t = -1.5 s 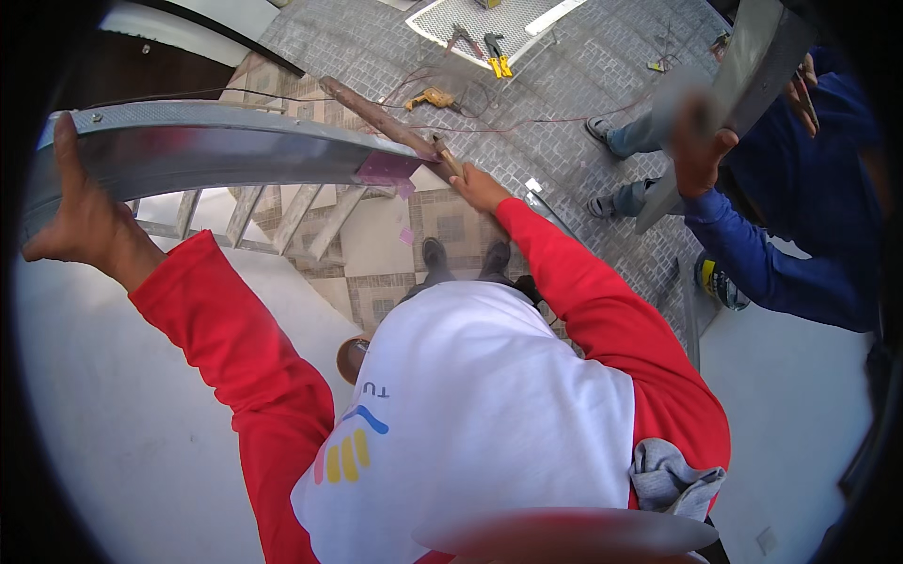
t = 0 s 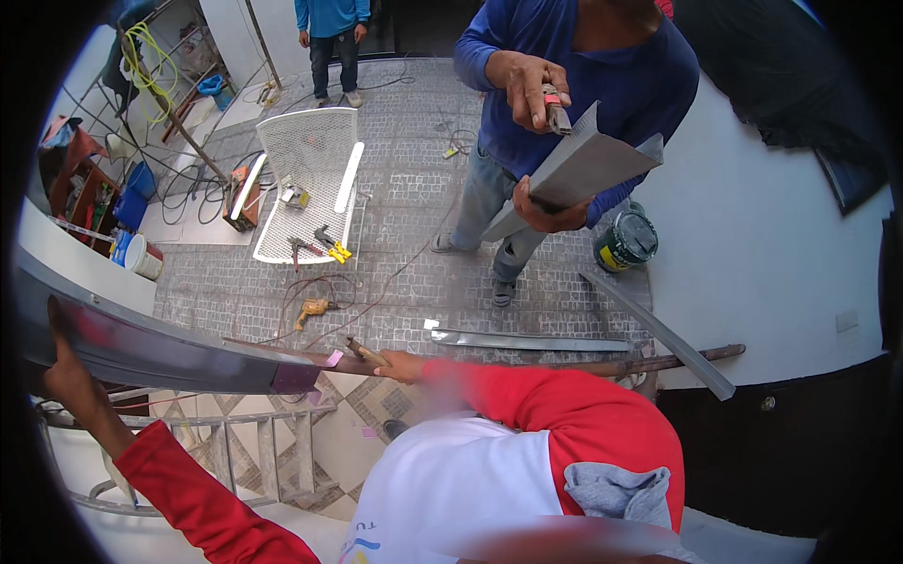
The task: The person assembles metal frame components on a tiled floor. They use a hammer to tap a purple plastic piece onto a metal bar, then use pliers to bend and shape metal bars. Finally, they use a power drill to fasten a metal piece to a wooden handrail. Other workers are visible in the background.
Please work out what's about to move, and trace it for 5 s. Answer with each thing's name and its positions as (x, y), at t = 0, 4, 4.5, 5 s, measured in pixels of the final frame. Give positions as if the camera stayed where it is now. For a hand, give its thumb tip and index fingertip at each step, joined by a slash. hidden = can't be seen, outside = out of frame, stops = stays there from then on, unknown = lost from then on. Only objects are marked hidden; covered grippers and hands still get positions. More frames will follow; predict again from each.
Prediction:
long metal channel with purple end piece: (176, 358) hidden hidden (142, 370)
claw hammer with wooden handle: (370, 355) (333, 355) (334, 357) (406, 355)
right hand: (373, 374)/(380, 366) (344, 371)/(354, 362) (343, 371)/(352, 363) (404, 370)/(409, 362)

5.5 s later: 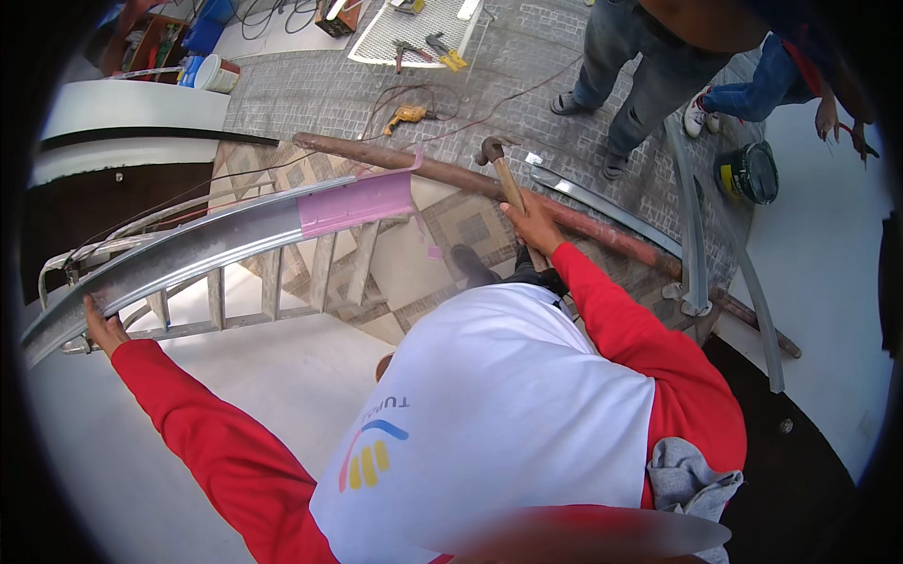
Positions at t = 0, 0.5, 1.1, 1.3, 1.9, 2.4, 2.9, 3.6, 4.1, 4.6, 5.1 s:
long metal channel with purple end piece: (219, 240) (249, 247) (347, 198) (356, 199) (386, 171) (354, 183) (307, 218) (245, 282) (249, 287) (234, 316) (231, 305)
claw hammer with wooden handle: (509, 188) (551, 211) (442, 203) (436, 205) (409, 172) (365, 150) (351, 201) (349, 99) (212, 121) (176, 80) (153, 144)
left hand: (94, 307)/(87, 292) (134, 336)/(132, 324) (249, 329)/(258, 321) (269, 325)/(276, 319) (362, 292)/(375, 281) (355, 286)/(370, 281) (227, 253)/(266, 172) (196, 309)/(242, 210) (214, 331)/(249, 228) (185, 367)/(205, 256) (190, 345)/(220, 230)
right hand: (503, 206)/(505, 198) (526, 215)/(532, 209) (405, 190)/(404, 171) (389, 191)/(400, 169) (369, 174)/(383, 133) (334, 192)/(344, 158) (329, 233)/(321, 191) (373, 160)/(350, 120) (257, 123)/(202, 92) (238, 119)/(191, 77) (202, 154)/(154, 130)

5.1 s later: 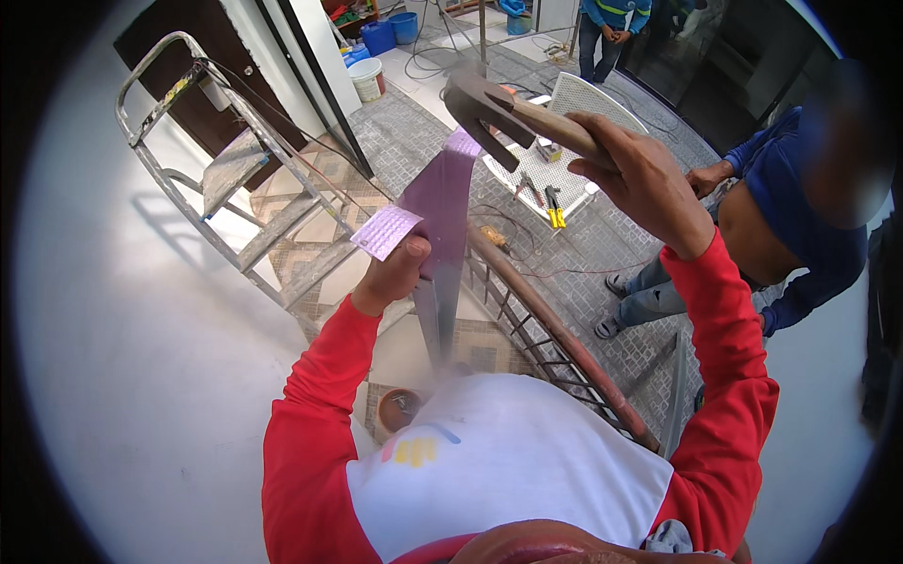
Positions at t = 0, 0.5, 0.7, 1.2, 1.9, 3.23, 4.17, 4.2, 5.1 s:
long metal channel with purple end piece: (442, 261) (442, 263) (444, 255) (463, 213) (465, 196) (476, 223) (484, 235) (485, 236) (501, 208)
claw hammer with wooden handle: (547, 124) (495, 170) (539, 122) (568, 136) (564, 129) (611, 99) (635, 164) (627, 171) (566, 258)
left hand: (405, 252)/(454, 205) (441, 207)/(440, 192) (466, 218)/(439, 177) (502, 212)/(453, 175) (490, 197)/(454, 158) (496, 190)/(463, 150) (521, 206)/(481, 156) (522, 207)/(480, 157) (525, 203)/(493, 158)
right hand: (569, 170)/(563, 122) (539, 197)/(526, 145) (557, 192)/(559, 140) (627, 167)/(607, 118) (627, 171)/(594, 111) (650, 175)/(626, 101) (611, 223)/(612, 172) (592, 227)/(599, 179) (539, 205)/(535, 184)

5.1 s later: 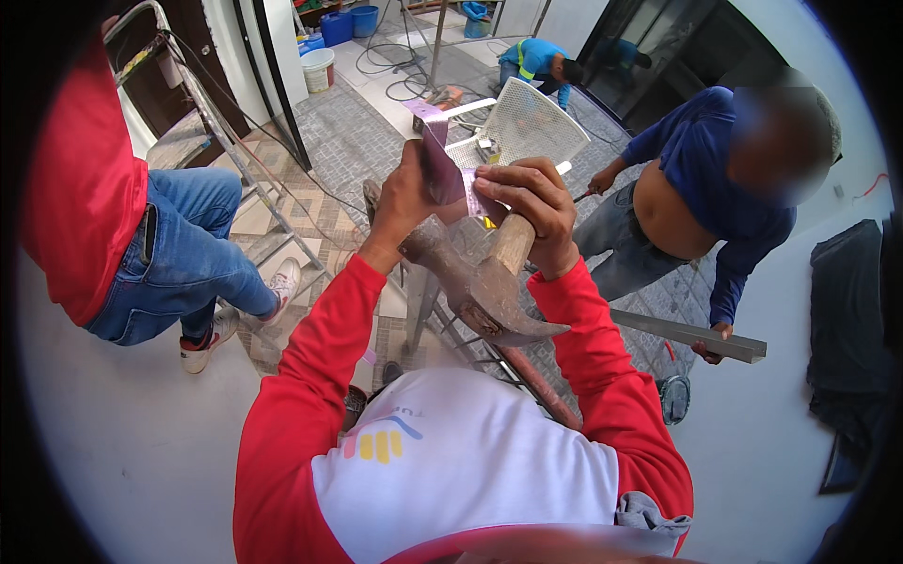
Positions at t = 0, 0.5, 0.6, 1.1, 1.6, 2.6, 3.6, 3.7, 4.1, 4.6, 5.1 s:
long metal channel with purple end piece: (440, 204) (432, 204) (434, 204) (465, 233) (478, 259) (488, 300) (484, 275) (460, 277) (343, 249) (328, 224) (350, 199)
claw hammer with wooden handle: (504, 257) (520, 214) (521, 211) (510, 303) (529, 319) (614, 179) (596, 207) (590, 185) (528, 289) (501, 274) (495, 229)
left hand: (464, 201)/(437, 155) (466, 192)/(432, 145) (468, 190)/(431, 145) (487, 227)/(454, 181) (496, 249)/(466, 200) (513, 294)/(486, 252) (498, 280)/(480, 230) (482, 273)/(470, 231) (342, 259)/(336, 178) (316, 209)/(315, 147) (295, 160)/(280, 130)
right hand: (479, 203)/(477, 181) (483, 198)/(482, 173) (483, 202)/(477, 169) (507, 241)/(503, 219) (527, 266)/(519, 249) (618, 234)/(621, 182) (609, 258)/(606, 185) (605, 235)/(610, 166) (514, 300)/(518, 307) (495, 312)/(506, 293) (487, 244)/(493, 238)

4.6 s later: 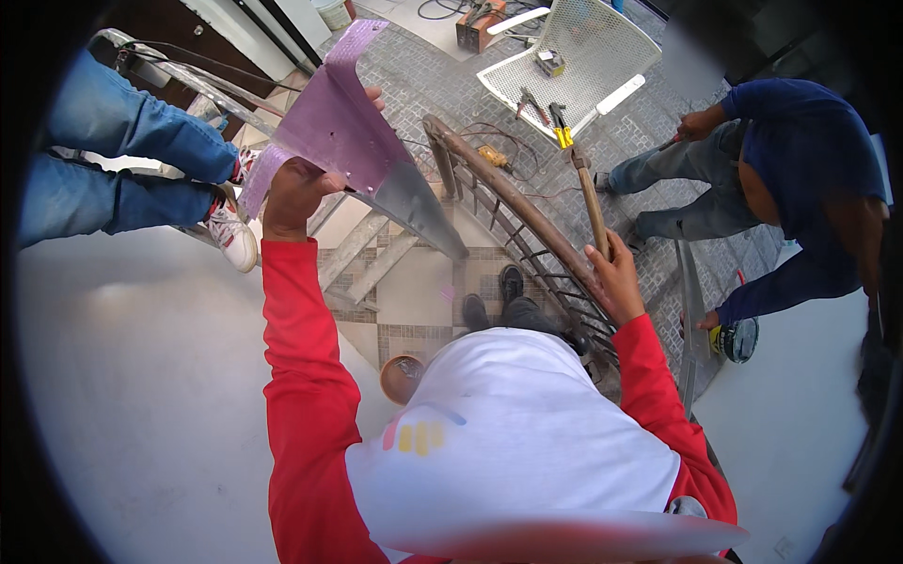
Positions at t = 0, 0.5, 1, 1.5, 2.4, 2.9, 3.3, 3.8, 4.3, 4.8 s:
long metal channel with purple end piece: (378, 176) (402, 136) (394, 184) (385, 195) (519, 265) (580, 339) (590, 339) (600, 360) (606, 343) (624, 324)
claw hammer with wooden handle: (591, 204) (569, 146) (558, 108) stops
left hand: (357, 163)/(342, 84) (315, 108)/(294, 75) (303, 96)/(251, 85) (286, 113)/(224, 111) unknown
right hand: (587, 249)/(596, 225) (562, 162)/(568, 155) (551, 109)/(562, 110) (556, 142)/(567, 140) (588, 222)/(577, 213) unknown

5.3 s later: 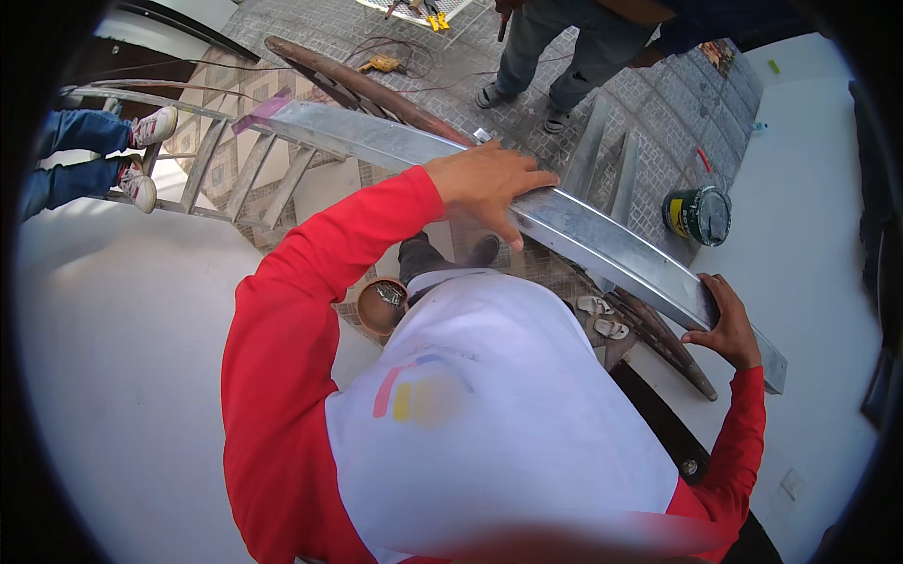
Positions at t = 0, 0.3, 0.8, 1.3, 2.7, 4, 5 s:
long metal channel with purple end piece: (529, 209) (522, 222) (438, 180) (401, 170) (414, 187) (426, 202) (429, 208)
red-handled pliers: hidden hidden hidden hidden (470, 249) (520, 218) (519, 228)
left hand: (513, 241)/(546, 182) (465, 246)/(477, 195) (405, 219)/(397, 176) (375, 207)/(367, 169) (388, 223)/(378, 187) (401, 222)/(389, 203) (405, 227)/(391, 209)
right hand: (681, 343)/(703, 276) (651, 272)/(648, 210) (535, 214)/(539, 177) (491, 20)/(471, 2) (457, 252)/(471, 236) (522, 257)/(534, 236) (513, 264)/(527, 241)

